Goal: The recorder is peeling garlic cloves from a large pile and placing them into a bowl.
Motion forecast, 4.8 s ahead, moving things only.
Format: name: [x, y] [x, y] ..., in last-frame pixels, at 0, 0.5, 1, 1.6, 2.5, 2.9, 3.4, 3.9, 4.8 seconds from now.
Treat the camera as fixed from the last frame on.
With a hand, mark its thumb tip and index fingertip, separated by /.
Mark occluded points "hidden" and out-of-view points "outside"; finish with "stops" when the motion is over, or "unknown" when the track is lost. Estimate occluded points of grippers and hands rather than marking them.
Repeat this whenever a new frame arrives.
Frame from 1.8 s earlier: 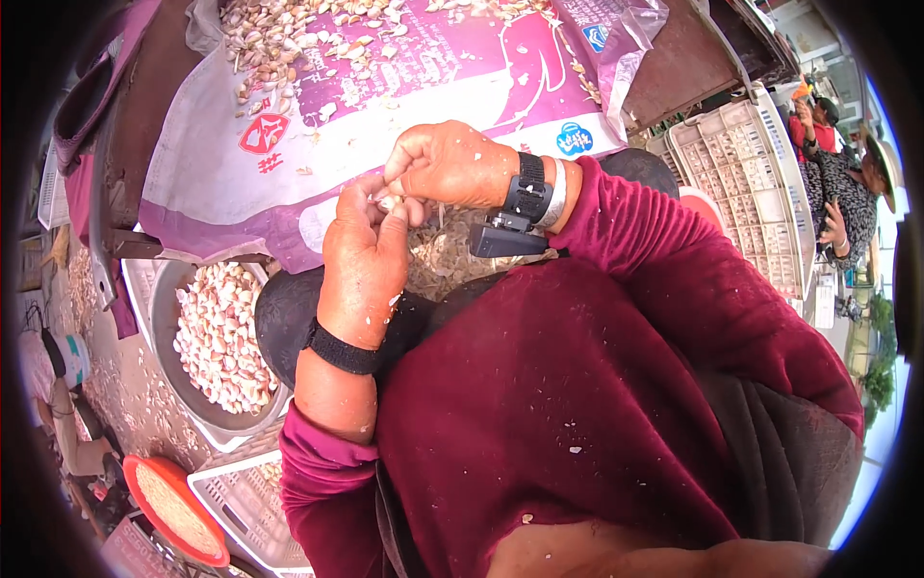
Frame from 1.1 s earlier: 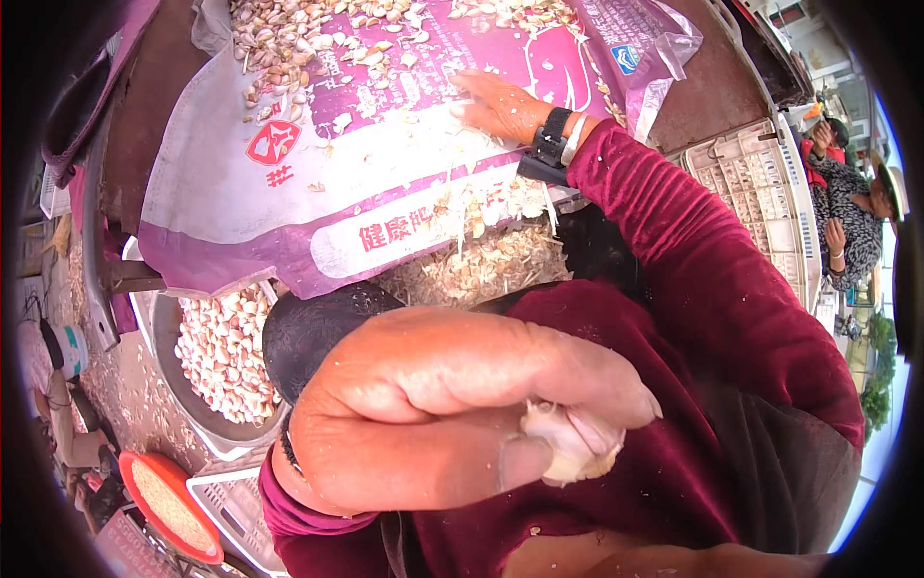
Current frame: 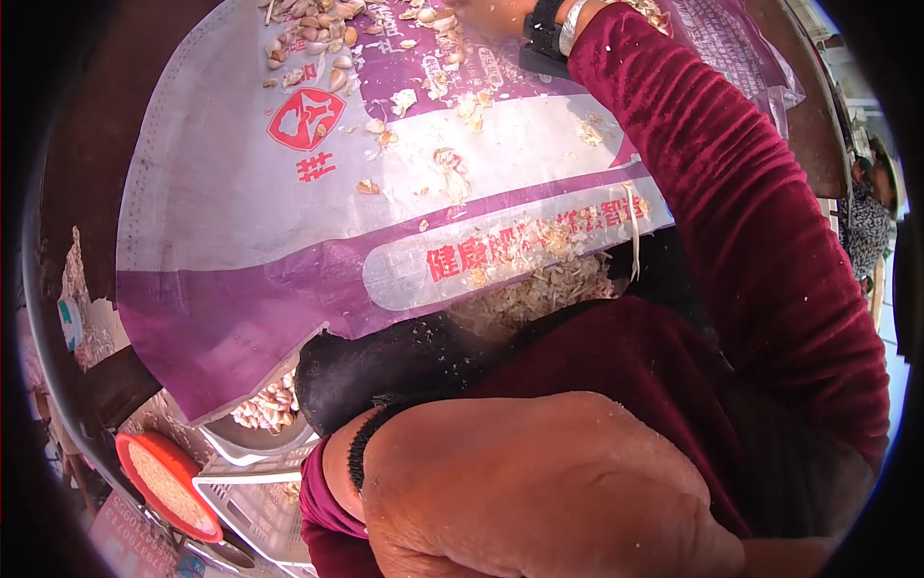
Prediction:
handful of garlic cloves: hidden [571, 298] [504, 215] [512, 203] [463, 183] [471, 189] [483, 197] [490, 195] [502, 204]
yellowish garlic clove: hidden hidden [539, 154] [563, 140] [538, 229] [550, 203] hidden hidden hidden
left hand: outside [531, 288]/[612, 273] [485, 201]/[519, 189] [512, 179]/[540, 166] [453, 142]/[493, 152] [467, 149]/[499, 158] [483, 154]/[512, 166] [484, 155]/[514, 166] [478, 150]/[535, 172]
right hand: [458, 18]/[459, 15] [493, 52]/[488, 46] [552, 162]/[523, 136] [574, 139]/[548, 131] [548, 236]/[538, 220] [565, 216]/[554, 202] [734, 559]/outside [708, 550]/outside [703, 368]/[688, 390]

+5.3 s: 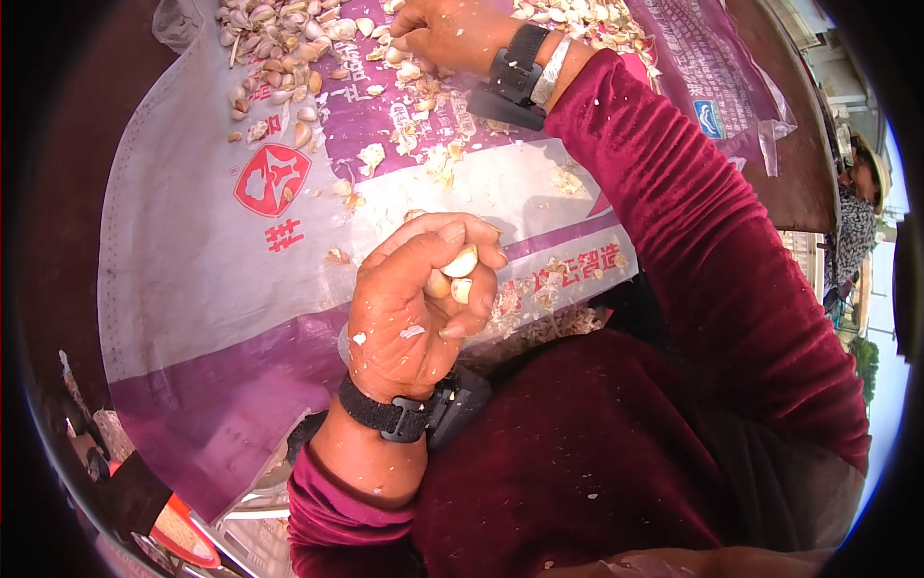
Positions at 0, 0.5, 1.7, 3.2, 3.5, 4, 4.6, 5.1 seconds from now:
handful of garlic cloves: [453, 272] [450, 269] [465, 269] [475, 293] [464, 294] [465, 278] [469, 277] [474, 283]
small white garlic clove: [400, 42] [427, 74] hidden hidden hidden hidden hidden hidden
left hand: [427, 230]/[478, 233] [438, 228]/[474, 234] [460, 219]/[493, 229] [468, 228]/[514, 244] [443, 231]/[500, 242] [453, 223]/[491, 238] [458, 222]/[491, 247] [470, 228]/[499, 253]
right hand: [396, 46]/[394, 38] [424, 75]/[430, 70] [427, 119]/[419, 108] outside [471, 125]/[463, 118] [448, 111]/[431, 100] [484, 47]/[469, 41] [498, 63]/[490, 53]

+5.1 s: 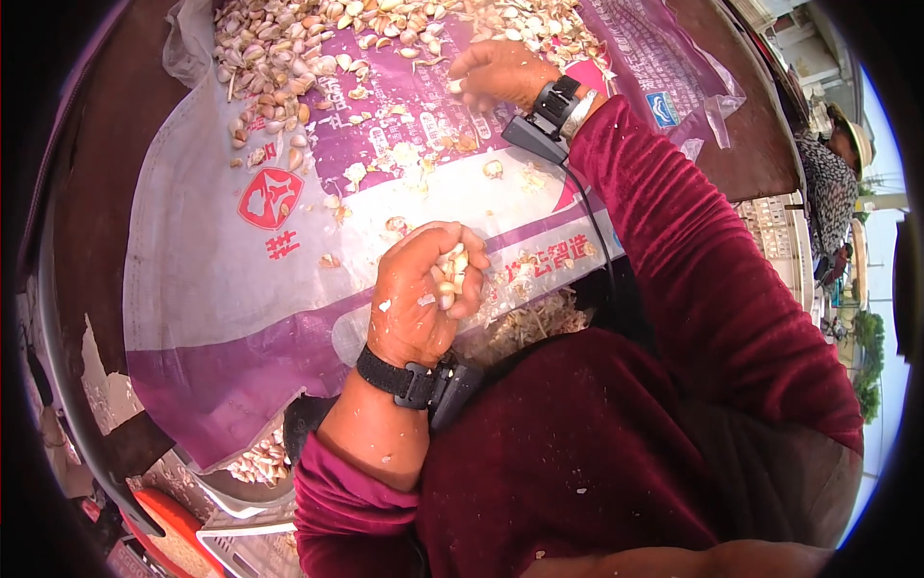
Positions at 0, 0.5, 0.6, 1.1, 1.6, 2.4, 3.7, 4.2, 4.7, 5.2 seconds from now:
handful of garlic cloves: [450, 273] [450, 278] [451, 278] [439, 277] [444, 283] [449, 287] [422, 280] [437, 287] stops
pale garlic clove: [456, 87] [476, 140] [483, 160] [561, 443] [449, 279] [455, 282] [436, 285] [448, 292] stops
white garlic clove: hidden hidden hidden hidden hidden [533, 269] [405, 283] [421, 290] [426, 273] [427, 280]
left hand: [443, 225]/[471, 246] [443, 227]/[471, 247] [446, 229]/[472, 249] [412, 214]/[476, 226] [427, 237]/[476, 245] [430, 236]/[466, 241] [383, 229]/[460, 222] [409, 234]/[475, 247] [414, 231]/[462, 223] [420, 240]/[465, 232]
right hand: [464, 84]/[457, 76] [708, 508]/[690, 502] [686, 493]/[669, 491] [623, 384]/[629, 390] [435, 45]/[440, 38] [568, 261]/[530, 238] [447, 107]/[438, 103] [443, 52]/[434, 41] [455, 111]/[434, 107] [651, 510]/[615, 517]

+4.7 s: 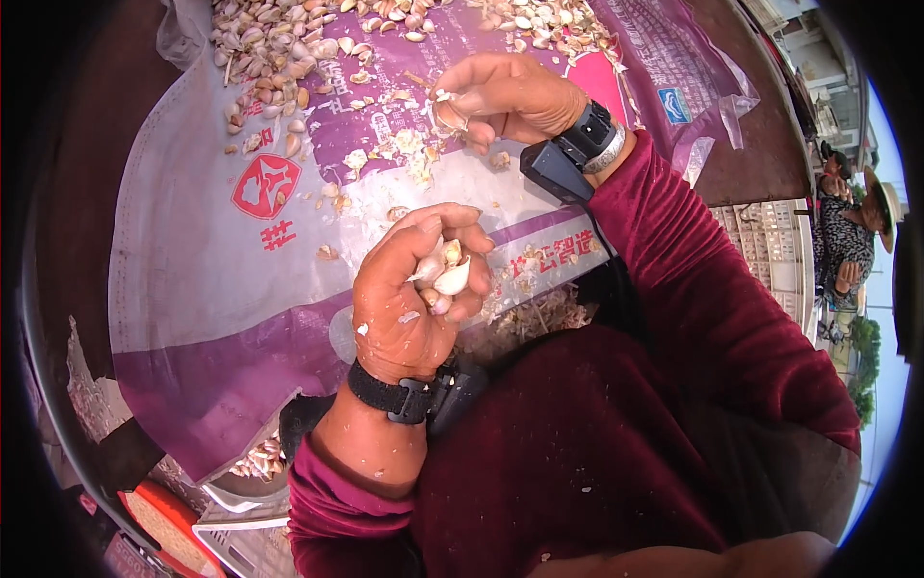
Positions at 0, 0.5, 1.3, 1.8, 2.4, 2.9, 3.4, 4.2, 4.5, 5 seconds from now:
handful of garlic cloves: [442, 275] [444, 282] [449, 283] [438, 272] [446, 281] [434, 264] [443, 273] [440, 254] [452, 266] [452, 262]
pale garlic clove: [452, 279] [456, 286] [467, 291] [449, 286] [455, 294] [453, 280] hidden hidden hidden hidden
white garlic clove: [429, 267] [431, 276] [439, 287] [422, 277] [430, 285] [424, 272] [432, 287] [427, 271] [436, 279] [435, 273]
large garlic clove: [450, 113] hidden hidden [450, 250] [459, 259] [449, 244] [459, 257] [453, 245] stops
pinkish garlic clove: hidden hidden hidden hidden hidden [435, 155] [444, 238] [432, 223] [442, 230] [443, 225]
left hand: [418, 223]/[468, 215] [425, 233]/[472, 225] [403, 222]/[479, 222] [396, 231]/[459, 221] [417, 236]/[471, 232] [386, 210]/[451, 210] [408, 218]/[461, 234] [404, 205]/[458, 194] [410, 206]/[478, 213] [420, 204]/[471, 216]
right hand: [463, 98]/[440, 93] [665, 527]/[631, 536] [668, 461]/[639, 456] [422, 20]/[419, 19] [432, 46]/[422, 48] [456, 141]/[418, 140] [415, 71]/[406, 64] [470, 147]/[439, 129] [456, 85]/[446, 77] [480, 98]/[480, 94]

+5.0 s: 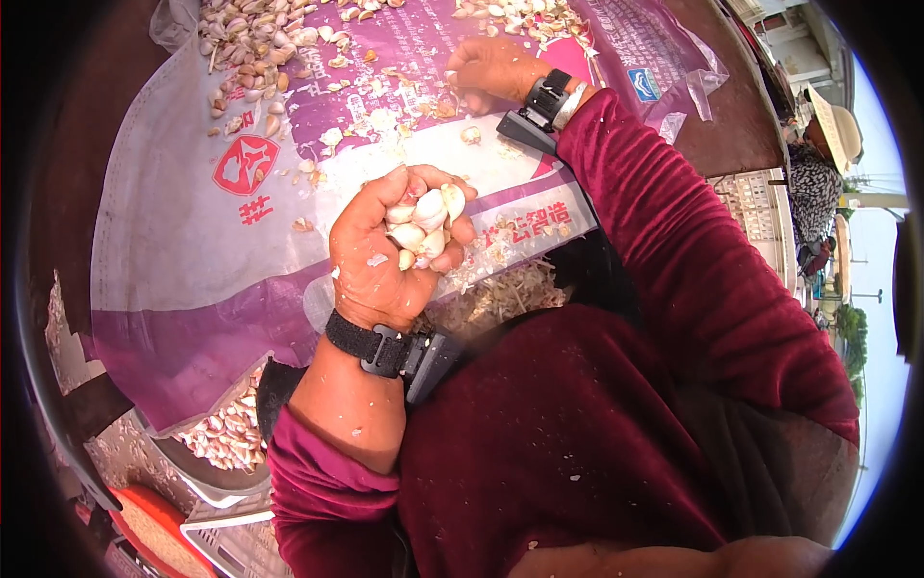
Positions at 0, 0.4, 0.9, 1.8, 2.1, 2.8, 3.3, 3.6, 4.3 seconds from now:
handful of garlic cloves: [423, 224] [426, 221] [357, 374] hidden hidden hidden hidden hidden hidden
white garlic clove: [407, 236] [411, 231] [340, 387] hidden hidden hidden hidden hidden hidden
large garlic clove: [429, 210] [432, 204] [359, 357] hidden hidden hidden hidden hidden hidden
papery garlic clove: [452, 78] [446, 122] [454, 190] outside outside outside hidden hidden hidden
left hand: [392, 169]/[441, 179] [404, 168]/[442, 174] [286, 323]/[355, 317] [212, 476]/[209, 431] [293, 505]/[312, 474] [313, 550]/[381, 516] [206, 456]/[223, 393] [320, 284]/[355, 244] [323, 183]/[334, 165]
right hand: [453, 79]/[453, 77] [459, 115]/[438, 114] [469, 182]/[445, 182] outside outside outside [486, 146]/[494, 90] [422, 170]/[419, 95] [393, 238]/[354, 219]

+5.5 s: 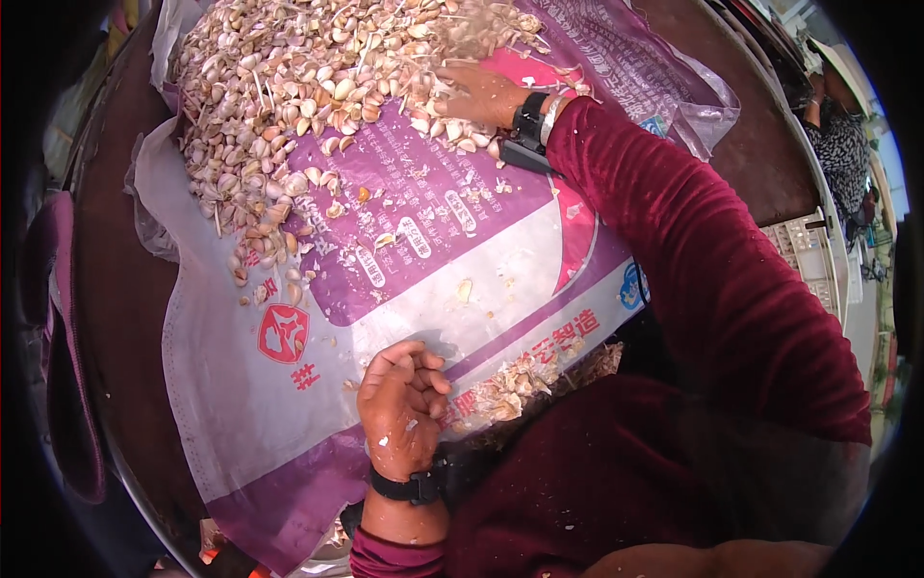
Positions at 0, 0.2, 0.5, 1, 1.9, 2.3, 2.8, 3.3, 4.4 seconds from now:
left hand: [404, 363]/[421, 349] [402, 367]/[417, 351] [407, 365]/[423, 352] [416, 357]/[429, 343] [420, 354]/[434, 339] [426, 354]/[436, 340] unknown
right hand: [443, 107]/[441, 69] [425, 132]/[412, 97] [476, 60]/[476, 55] [406, 194]/[381, 156] [469, 121]/[472, 111] [484, 127]/[504, 122] [525, 285]/[503, 273] [484, 134]/[475, 128] [475, 199]/[465, 194]

